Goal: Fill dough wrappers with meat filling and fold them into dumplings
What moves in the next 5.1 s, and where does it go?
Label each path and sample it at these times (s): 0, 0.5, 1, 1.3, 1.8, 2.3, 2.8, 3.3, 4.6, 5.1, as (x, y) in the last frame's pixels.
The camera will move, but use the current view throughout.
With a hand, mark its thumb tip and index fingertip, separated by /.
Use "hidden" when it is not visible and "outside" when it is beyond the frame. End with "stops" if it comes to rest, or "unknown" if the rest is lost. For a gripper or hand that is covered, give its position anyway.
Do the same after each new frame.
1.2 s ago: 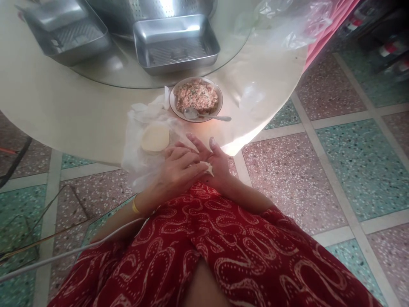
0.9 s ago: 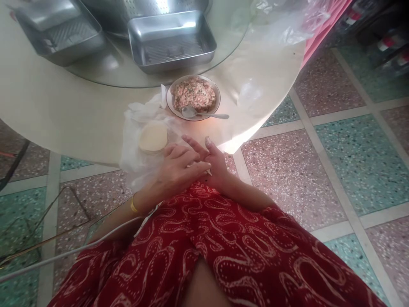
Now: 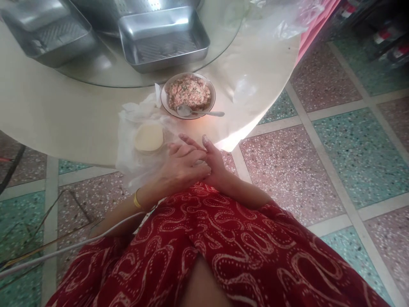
folded dumpling: (202, 165) (201, 165) (202, 161) (201, 159) (198, 161) (200, 154) (184, 152) (160, 173) (160, 169) (160, 169)
shallow dark metal tray: (49, 31) (49, 31) (49, 31) (49, 31) (49, 31) (35, 23) (50, 85) (88, 142) (69, 141) (69, 141)
right hand: (200, 137)/(179, 136) (206, 133)/(183, 130) (213, 131)/(190, 121) (212, 130)/(190, 123) (208, 128)/(188, 125) (214, 121)/(195, 116) (195, 116)/(175, 115) (161, 131)/(138, 134) (164, 129)/(133, 128) (164, 131)/(135, 130)

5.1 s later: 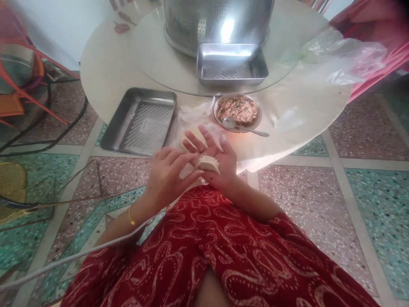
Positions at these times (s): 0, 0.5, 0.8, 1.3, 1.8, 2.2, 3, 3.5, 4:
folded dumpling: (208, 165) (214, 167) (213, 166) (209, 163) (159, 100) (169, 107) (169, 106) (171, 109) (168, 106)
left hand: (203, 170)/(198, 161) (212, 167)/(223, 164) (211, 167)/(218, 164) (207, 164)/(215, 160) (156, 102)/(160, 102) (166, 107)/(172, 108) (167, 107)/(170, 104) (167, 110)/(168, 106) (175, 129)/(179, 132)
right hand: (220, 134)/(200, 127) (216, 135)/(197, 130) (215, 135)/(196, 130) (212, 133)/(194, 127) (266, 119)/(244, 108) (272, 122)/(253, 111) (276, 124)/(259, 113) (278, 126)/(261, 115) (251, 133)/(233, 130)

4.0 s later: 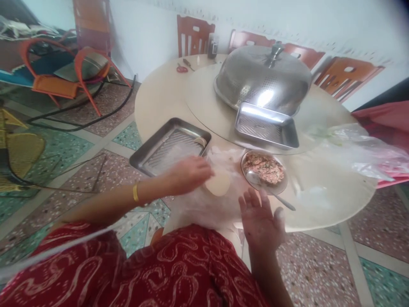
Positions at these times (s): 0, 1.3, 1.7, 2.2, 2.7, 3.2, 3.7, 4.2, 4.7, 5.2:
round dough wrapper: (219, 182) (223, 183) (223, 183) (225, 183) (226, 177) (223, 165) (232, 197) (253, 235) (245, 210) (247, 208)
left hand: (209, 174)/(210, 175) (215, 190)/(213, 190) (219, 191)/(214, 188) (218, 191)/(215, 191) (218, 184)/(214, 185) (213, 170)/(224, 182) (219, 173)/(245, 181) (248, 201)/(267, 227) (229, 184)/(256, 189) (227, 179)/(255, 184)
right hand: (283, 205)/(263, 192) (269, 219)/(256, 213) (265, 219)/(253, 212) (242, 204)/(238, 197) (219, 192)/(218, 192) (223, 154)/(222, 157) (245, 221)/(240, 220) (253, 220)/(250, 220) (245, 220)/(243, 220) (241, 235)/(236, 230)

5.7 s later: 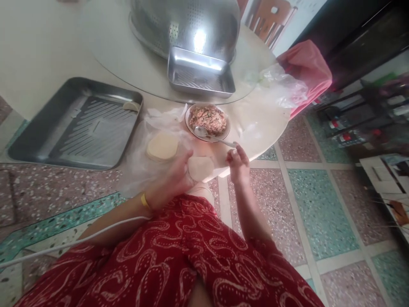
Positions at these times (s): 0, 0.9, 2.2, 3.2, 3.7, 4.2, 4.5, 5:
round dough wrapper: (201, 168) (196, 164) (195, 163) (195, 164) (193, 163) (195, 153) stops
metal spoon: (217, 140) (226, 140) (226, 131) (223, 128) (221, 133) (223, 141) (222, 149) (224, 155)
left hand: (194, 152)/(212, 155) (189, 149)/(205, 149) (194, 146)/(212, 147) (190, 149)/(206, 151) (186, 148)/(203, 148) (184, 138)/(199, 135) (183, 141)/(200, 139) (184, 141)/(202, 138)
right hand: (234, 150)/(233, 142) (227, 149)/(221, 145) (234, 131)/(227, 132) (230, 134)/(223, 132) (227, 132)/(220, 135) (239, 141)/(231, 142) (238, 157)/(231, 153) (241, 165)/(233, 160)

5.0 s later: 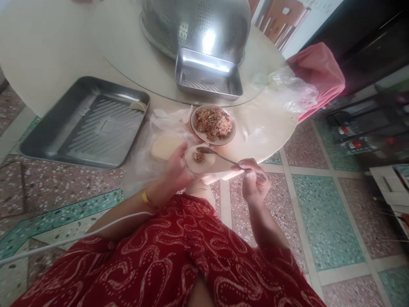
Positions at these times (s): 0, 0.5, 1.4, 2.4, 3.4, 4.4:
metal spoon: (229, 161) (232, 141) (234, 144) (236, 160) (229, 160) (234, 147)
left hand: (189, 143)/(207, 141) (191, 148)/(208, 149) (193, 143)/(209, 144) (189, 144)/(206, 140) (185, 144)/(205, 143) (186, 142)/(206, 140)
right hand: (246, 172)/(239, 166) (242, 145)/(235, 145) (248, 146)/(239, 148) (257, 166)/(250, 161) (246, 156)/(243, 158) (255, 136)/(245, 145)

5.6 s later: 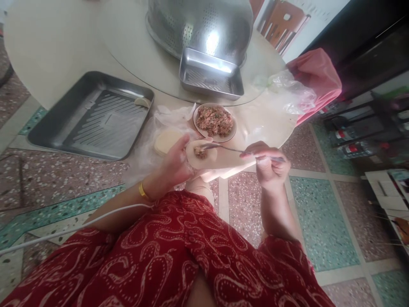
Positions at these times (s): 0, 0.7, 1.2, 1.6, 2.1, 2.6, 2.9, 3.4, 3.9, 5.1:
round dough wrapper: (201, 154) (200, 154) (198, 152) (198, 153) (209, 159) (210, 159) (212, 160) (207, 148) (206, 145) (215, 156)
metal spoon: (237, 151) (226, 155) (224, 148) (231, 136) stops
left hand: (190, 135)/(211, 138) (189, 136)/(210, 137) (187, 135)/(206, 134) (186, 137)/(206, 138) (199, 143)/(219, 145) (201, 139)/(221, 143) (201, 138)/(227, 143) (192, 128)/(217, 131) (186, 124)/(212, 125) (202, 132)/(222, 136)
right hand: (256, 158)/(248, 158) (240, 166)/(234, 167) (249, 158)/(243, 156) (245, 138)/(238, 137) (272, 136)/(264, 130) unknown

